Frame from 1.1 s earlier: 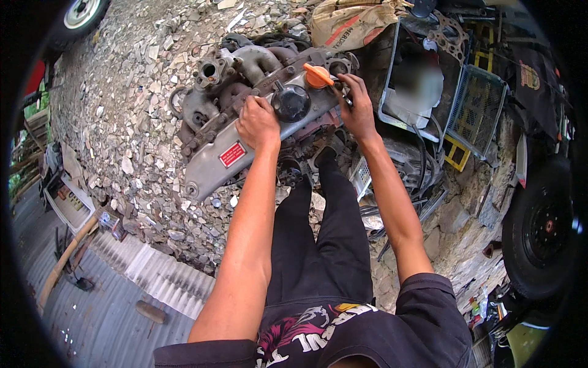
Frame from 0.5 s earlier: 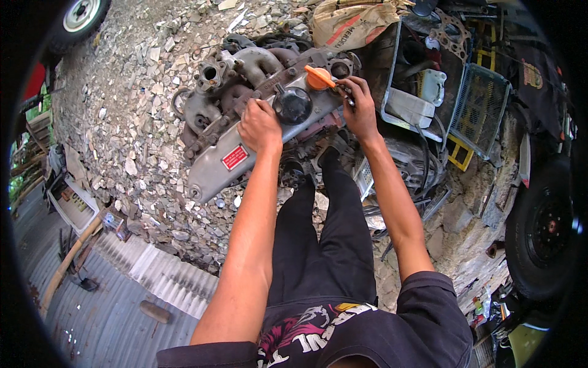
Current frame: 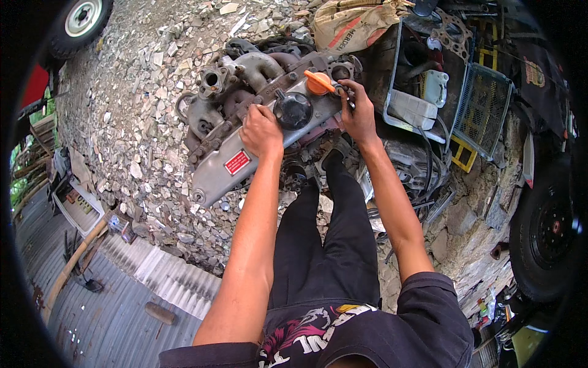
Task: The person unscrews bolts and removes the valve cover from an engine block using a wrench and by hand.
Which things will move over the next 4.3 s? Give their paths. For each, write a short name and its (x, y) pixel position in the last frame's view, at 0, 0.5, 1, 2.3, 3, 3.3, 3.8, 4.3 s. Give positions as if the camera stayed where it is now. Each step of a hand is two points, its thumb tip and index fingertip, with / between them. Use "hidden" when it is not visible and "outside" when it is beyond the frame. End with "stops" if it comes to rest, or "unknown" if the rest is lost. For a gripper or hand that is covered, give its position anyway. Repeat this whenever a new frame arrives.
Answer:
metal wrench: (350, 102) (358, 134) (360, 208) hidden hidden hidden hidden hidden
bolt with dark round washer: (339, 90) (369, 93) (356, 171) (214, 110) (223, 107) (225, 106) hidden hidden
left hand: (260, 105)/(258, 113) (258, 106)/(256, 113) (252, 129)/(253, 121) (242, 236)/(243, 229) (243, 204)/(244, 196) (256, 204)/(257, 198) (260, 204)/(260, 198) (271, 219)/(271, 213)
right hand: (340, 95)/(344, 83) (380, 91)/(368, 90) (368, 166)/(357, 165) (212, 127)/(215, 106) (225, 117)/(220, 102) (226, 116)/(226, 101) (227, 99)/(231, 93) (230, 98)/(229, 95)

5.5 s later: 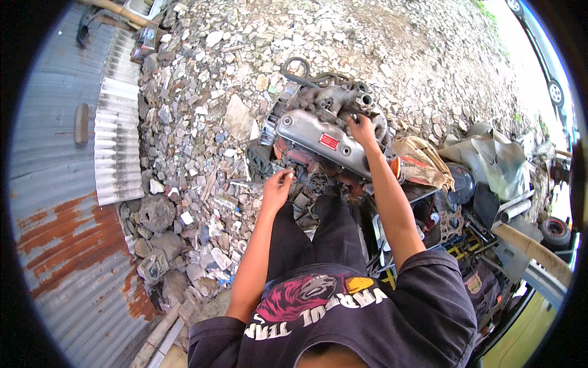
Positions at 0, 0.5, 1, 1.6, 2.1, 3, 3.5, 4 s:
silver valve cover with orange cap: (336, 144) (336, 144) (341, 148) (346, 149) (345, 151) (348, 152) (355, 160) (311, 199)
left hand: (289, 176)/(291, 174) (291, 146)/(287, 144) (290, 124)/(274, 115) (290, 121)/(280, 116) (288, 118)/(276, 117) (295, 112)/(268, 115) (268, 123)/(257, 133) (229, 217)/(239, 211)
right hand: (345, 119)/(352, 118) (389, 173)/(389, 179) (388, 166)/(394, 172) (395, 168)/(401, 170) (393, 172)/(398, 174) (398, 175)/(403, 177) (421, 174)/(427, 173) (404, 159)/(405, 151)

